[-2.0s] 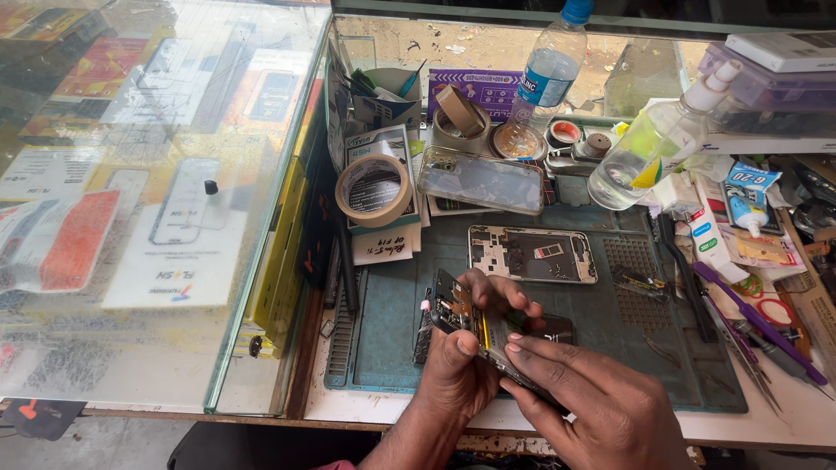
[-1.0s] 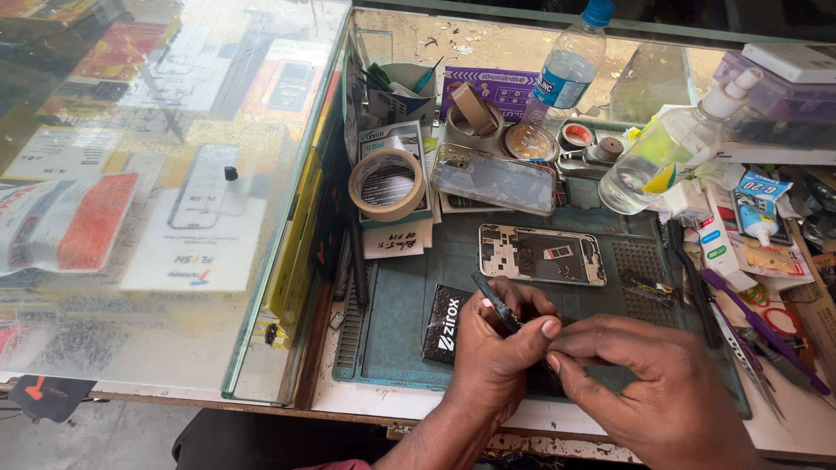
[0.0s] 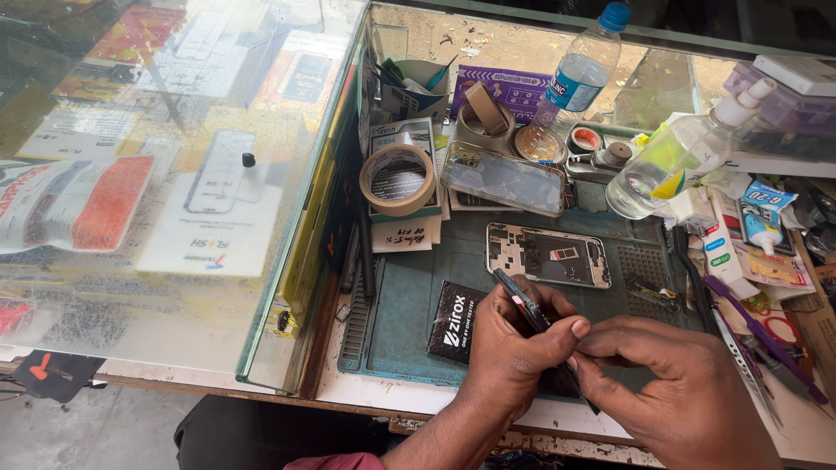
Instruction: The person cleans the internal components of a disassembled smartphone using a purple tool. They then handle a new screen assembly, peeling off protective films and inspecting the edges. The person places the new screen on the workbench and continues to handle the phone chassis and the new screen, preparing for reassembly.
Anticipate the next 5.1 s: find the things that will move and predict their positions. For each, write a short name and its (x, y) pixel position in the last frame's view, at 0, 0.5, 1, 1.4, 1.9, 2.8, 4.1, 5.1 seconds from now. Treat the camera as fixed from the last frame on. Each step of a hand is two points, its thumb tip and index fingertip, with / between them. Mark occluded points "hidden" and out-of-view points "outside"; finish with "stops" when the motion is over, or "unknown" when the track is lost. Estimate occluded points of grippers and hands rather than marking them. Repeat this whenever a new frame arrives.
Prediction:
black smartphone with DIXMO-printed screen: (546, 339) (547, 337) (548, 338) (549, 338) (549, 338) (549, 339) (549, 337) (571, 300)
left hand: (580, 325)/(550, 305) (582, 324)/(555, 304) (581, 322)/(558, 305) (584, 323)/(560, 306) (586, 325)/(562, 305) (586, 323)/(563, 305) (585, 322)/(560, 304) (509, 264)/(520, 253)
right hand: (580, 374)/(580, 354) (581, 375)/(582, 355) (580, 375)/(581, 355) (584, 375)/(585, 359) (584, 377)/(588, 360) (584, 375)/(584, 358) (583, 373)/(585, 354) (595, 316)/(581, 301)

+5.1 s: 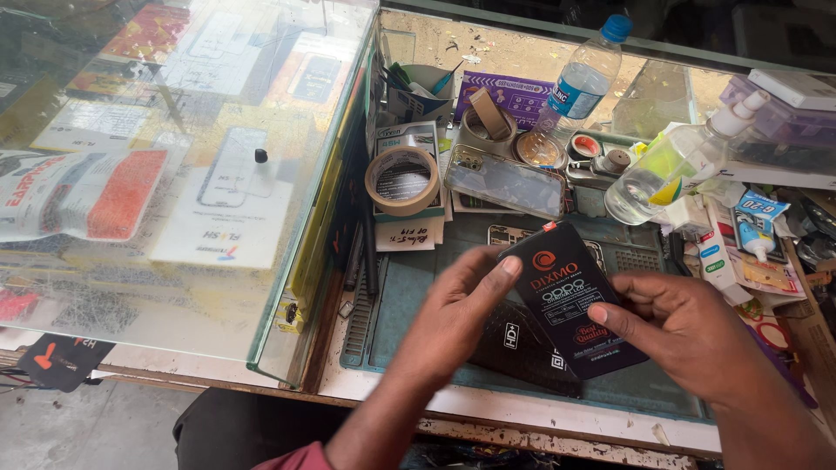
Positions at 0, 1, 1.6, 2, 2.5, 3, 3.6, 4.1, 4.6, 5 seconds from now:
black smartphone with DIXMO-printed screen: (572, 300) (514, 340) (512, 337) (511, 332) (519, 333) stops
left hand: (515, 262)/(524, 252) (448, 364)/(453, 274) (454, 354)/(462, 271) (462, 354)/(463, 263) (487, 318)/(480, 258) (488, 299)/(491, 287) (486, 304)/(485, 288) (485, 304)/(487, 288) (468, 299)/(478, 286) (484, 301)/(480, 290)
right hand: (595, 315)/(582, 300) (525, 329)/(517, 310) (536, 321)/(537, 290) (623, 302)/(619, 281) (605, 268)/(594, 250) (570, 261)/(587, 260) (603, 229)/(617, 242) (597, 256)/(595, 249) (575, 264)/(573, 257) (572, 265)/(571, 259)

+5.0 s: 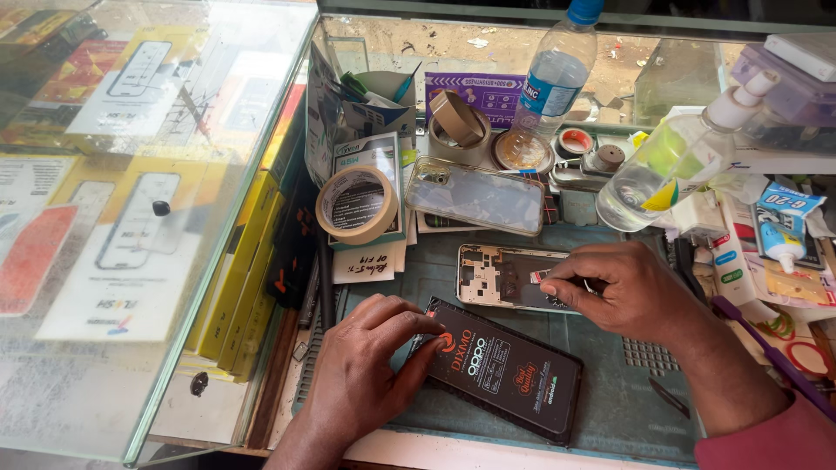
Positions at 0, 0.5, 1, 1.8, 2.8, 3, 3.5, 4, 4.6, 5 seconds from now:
left hand: (437, 344)/(432, 332) (424, 323)/(420, 320) (450, 334)/(451, 322) (151, 253)/(134, 171) (453, 332)/(444, 270) (463, 321)/(459, 277) (455, 308)/(463, 283) (465, 293)/(469, 279) (457, 316)/(464, 303) (454, 313)/(463, 302)
right hand: (549, 290)/(549, 282) (548, 292)/(548, 285) (543, 292)/(543, 286) (545, 297)/(549, 289) (546, 293)/(552, 288) (547, 294)/(549, 287) (549, 290)/(551, 283) (547, 290)/(551, 283) (548, 287)/(549, 281) (565, 269)/(563, 264)

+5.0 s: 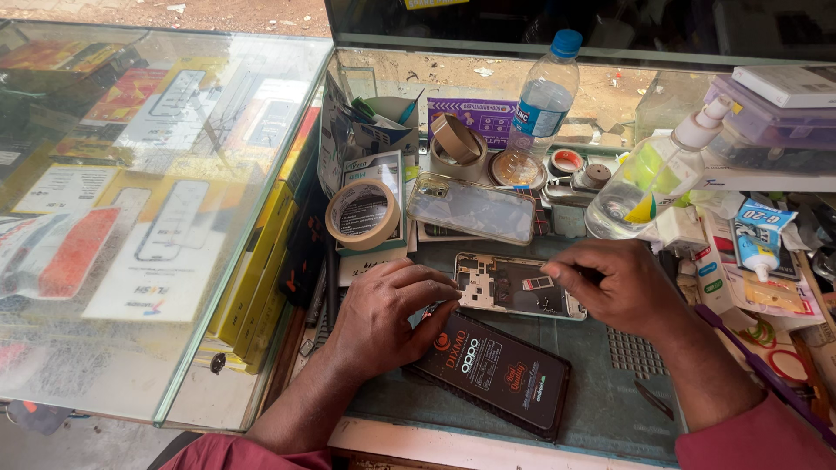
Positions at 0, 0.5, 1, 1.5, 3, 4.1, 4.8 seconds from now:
left hand: (446, 310)/(454, 299) (446, 309)/(452, 296) (449, 301)/(450, 294) (448, 295)/(451, 291) (462, 319)/(452, 255) (462, 361)/(449, 288) (430, 411)/(439, 303)
right hand: (553, 273)/(552, 269) (585, 245)/(576, 255) (577, 266)/(574, 283) (571, 267)/(567, 282) (563, 329)/(560, 270) (565, 272)/(571, 261) (546, 299)/(553, 294)

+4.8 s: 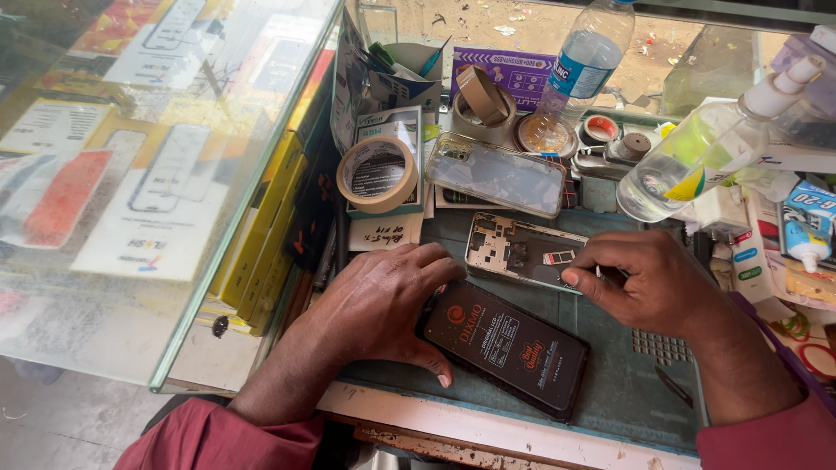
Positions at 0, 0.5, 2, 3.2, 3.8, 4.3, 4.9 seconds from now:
left hand: (441, 387)/(455, 276) (438, 384)/(452, 274) (428, 361)/(462, 280) (426, 366)/(462, 286) (430, 367)/(465, 289) stops
right hand: (570, 278)/(577, 273) (559, 321)/(556, 313) (551, 320)/(543, 312) (555, 308)/(554, 302) (559, 305)/(561, 300) stops

